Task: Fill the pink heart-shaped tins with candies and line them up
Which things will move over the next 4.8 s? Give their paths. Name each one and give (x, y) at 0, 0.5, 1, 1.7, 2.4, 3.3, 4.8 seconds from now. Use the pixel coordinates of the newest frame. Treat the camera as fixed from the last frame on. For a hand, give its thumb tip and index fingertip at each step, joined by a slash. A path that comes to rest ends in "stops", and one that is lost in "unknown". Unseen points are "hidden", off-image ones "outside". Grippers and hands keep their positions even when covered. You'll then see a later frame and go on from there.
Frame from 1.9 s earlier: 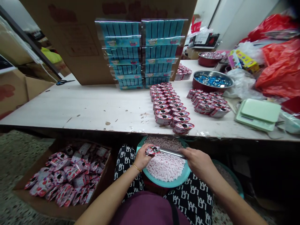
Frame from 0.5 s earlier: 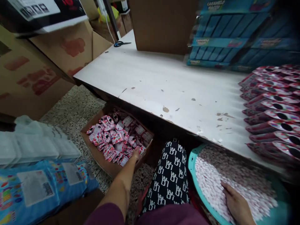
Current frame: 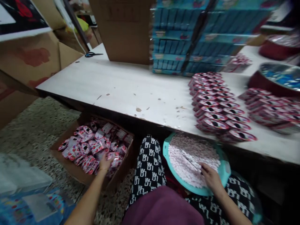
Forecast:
metal scoop: (193, 164) (211, 163) (213, 167) (194, 160) (211, 161) (227, 172) hidden
pink candy tin: (112, 157) (178, 154) (192, 159) (172, 147) (186, 155) (216, 131) (214, 126)
left hand: (116, 155)/(111, 152) (182, 161)/(181, 147) (191, 164)/(199, 154) (179, 152)/(175, 144) (188, 161)/(192, 153) (218, 139)/(222, 119) (127, 147)/(126, 143)
right hand: (202, 168)/(198, 165) (227, 172)/(217, 168) (228, 172)/(222, 174) (202, 163)/(196, 161) (224, 166)/(221, 168) (230, 141)/(227, 129) unknown

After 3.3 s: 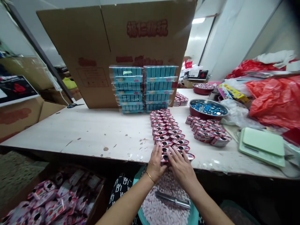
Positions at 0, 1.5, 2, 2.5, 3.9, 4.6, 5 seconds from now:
metal scoop: (172, 200) hidden hidden (169, 200) (177, 196) (166, 194) (165, 194)
left hand: (166, 165)/(162, 147) (96, 200)/(95, 194) unknown

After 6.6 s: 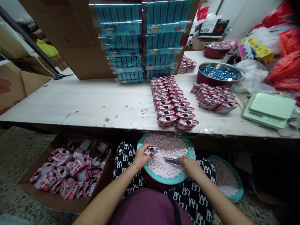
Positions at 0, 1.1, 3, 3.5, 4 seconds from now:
metal scoop: (172, 161) (179, 163) (163, 164) (165, 164) hidden
pink candy tin: (152, 151) (157, 127) (170, 123) stops
cardboard box of pink tins: (69, 171) (69, 171) (42, 193) (50, 193) (42, 202)
left hand: (150, 157)/(154, 149) (157, 130)/(160, 121) (92, 192)/(94, 188) (96, 193)/(99, 192) (96, 198)/(99, 194)
right hand: (182, 164)/(178, 164) (169, 122)/(165, 115) (170, 172)/(166, 167) (174, 171)/(168, 166) unknown

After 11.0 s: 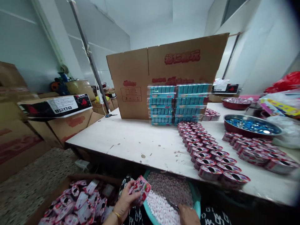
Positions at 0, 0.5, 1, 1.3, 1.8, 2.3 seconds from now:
metal scoop: (172, 205) (183, 198) (164, 195) (168, 190) (167, 185) (166, 194)
pink candy tin: (140, 189) (146, 187) (144, 183) (145, 182) (160, 191) (147, 181)
left hand: (141, 190)/(138, 182) (148, 192)/(146, 183) (145, 184)/(142, 178) (147, 185)/(146, 178) (157, 194)/(160, 185) (149, 183)/(146, 177)
right hand: (185, 212)/(178, 207) (197, 204)/(193, 204) (167, 197)/(164, 199) (177, 194)/(173, 195) (175, 187)/(174, 191) (173, 201)/(167, 200)

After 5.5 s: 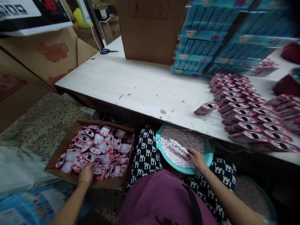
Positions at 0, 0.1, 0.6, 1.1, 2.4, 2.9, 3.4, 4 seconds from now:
metal scoop: (179, 147) (179, 147) (189, 148) (188, 148) (187, 149) (189, 147) (190, 146) (192, 145)
pink candy tin: (95, 165) (99, 161) (166, 157) hidden (179, 152) (181, 153) (181, 153) (187, 150)
left hand: (94, 166)/(96, 166) (96, 161)/(97, 161) (160, 156)/(164, 154) unknown
right hand: (187, 151)/(183, 151) (189, 152)/(185, 151) (199, 154)/(192, 152) (196, 154)/(190, 152) (196, 155)/(191, 153) (198, 154)/(192, 151) (198, 154)/(193, 151) (199, 152)/(193, 150)

